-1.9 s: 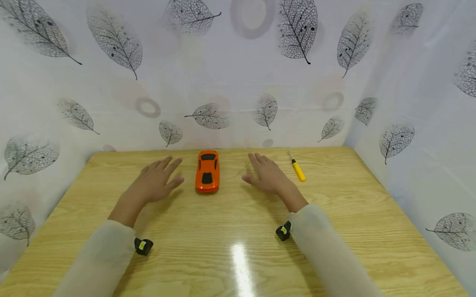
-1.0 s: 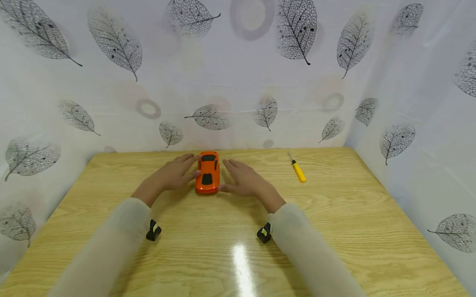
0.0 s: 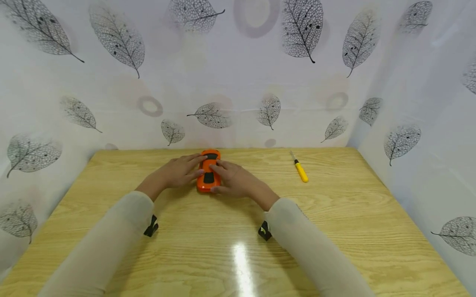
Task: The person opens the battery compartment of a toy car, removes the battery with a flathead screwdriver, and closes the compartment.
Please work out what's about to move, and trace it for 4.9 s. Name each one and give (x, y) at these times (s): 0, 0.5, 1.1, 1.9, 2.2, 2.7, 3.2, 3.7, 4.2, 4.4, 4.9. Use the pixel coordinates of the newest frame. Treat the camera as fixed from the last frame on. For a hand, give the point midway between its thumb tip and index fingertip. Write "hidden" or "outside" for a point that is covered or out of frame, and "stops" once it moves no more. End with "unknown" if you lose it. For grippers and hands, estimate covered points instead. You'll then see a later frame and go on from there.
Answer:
orange toy car: (209, 171) (213, 171) (216, 173) (220, 174) (221, 175) (223, 177) (226, 176) (225, 176) (223, 176) (224, 176) (231, 177)
right hand: (210, 177) (216, 177) (228, 177) (232, 183) (229, 185) (230, 181) (238, 178) (240, 184) (234, 184) (235, 183) (245, 181)

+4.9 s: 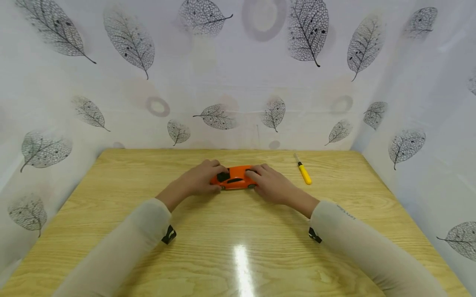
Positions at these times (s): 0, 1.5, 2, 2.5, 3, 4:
orange toy car: (235, 177) (240, 192) (240, 192) (240, 192) (241, 191) (241, 180)
left hand: (224, 181) (223, 197) (223, 196) (223, 196) (221, 193) (221, 183)
right hand: (249, 181) (256, 196) (257, 196) (259, 195) (260, 193) (261, 180)

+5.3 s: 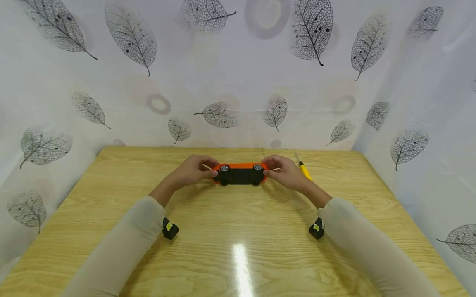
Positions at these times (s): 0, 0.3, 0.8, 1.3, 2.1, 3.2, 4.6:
black battery cover: (240, 177) (240, 176) (240, 176) (237, 172) stops
left hand: (219, 170) (218, 171) (216, 172) (214, 164) (212, 161) (213, 166) (212, 166)
right hand: (262, 168) (263, 168) (262, 168) (260, 165) (257, 159) (255, 163) (254, 163)

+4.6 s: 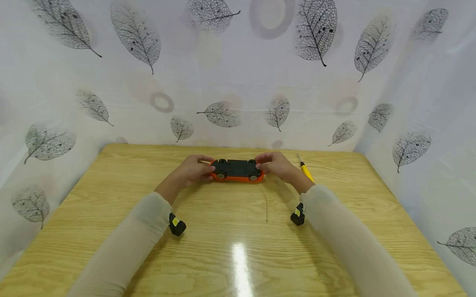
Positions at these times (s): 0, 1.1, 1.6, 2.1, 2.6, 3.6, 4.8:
orange toy car: (237, 170) (236, 173) (237, 172) (237, 172) (237, 172) (236, 175) (243, 179)
left hand: (214, 165) (219, 153) (219, 152) (219, 158) (221, 156) (226, 157) (234, 163)
right hand: (255, 163) (255, 179) (254, 174) (247, 173) (243, 183) (238, 187) (241, 191)

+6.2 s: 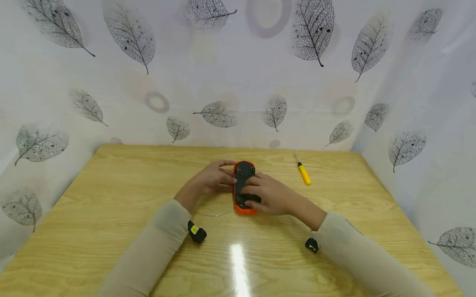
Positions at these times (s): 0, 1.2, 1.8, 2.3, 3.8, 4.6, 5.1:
right hand: (242, 200) (251, 174) (250, 177) (251, 179) stops

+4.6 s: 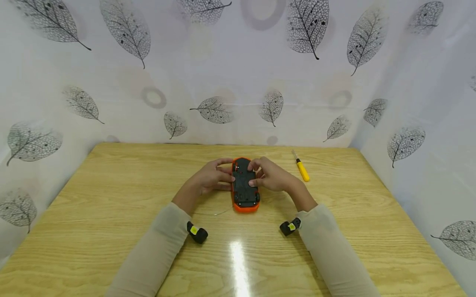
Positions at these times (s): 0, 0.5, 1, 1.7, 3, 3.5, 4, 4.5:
black battery cover: (244, 181) (244, 180) (244, 177) (245, 174) (270, 159) (275, 164) stops
right hand: (248, 177) (249, 176) (249, 170) (252, 166) (279, 153) (282, 157) stops

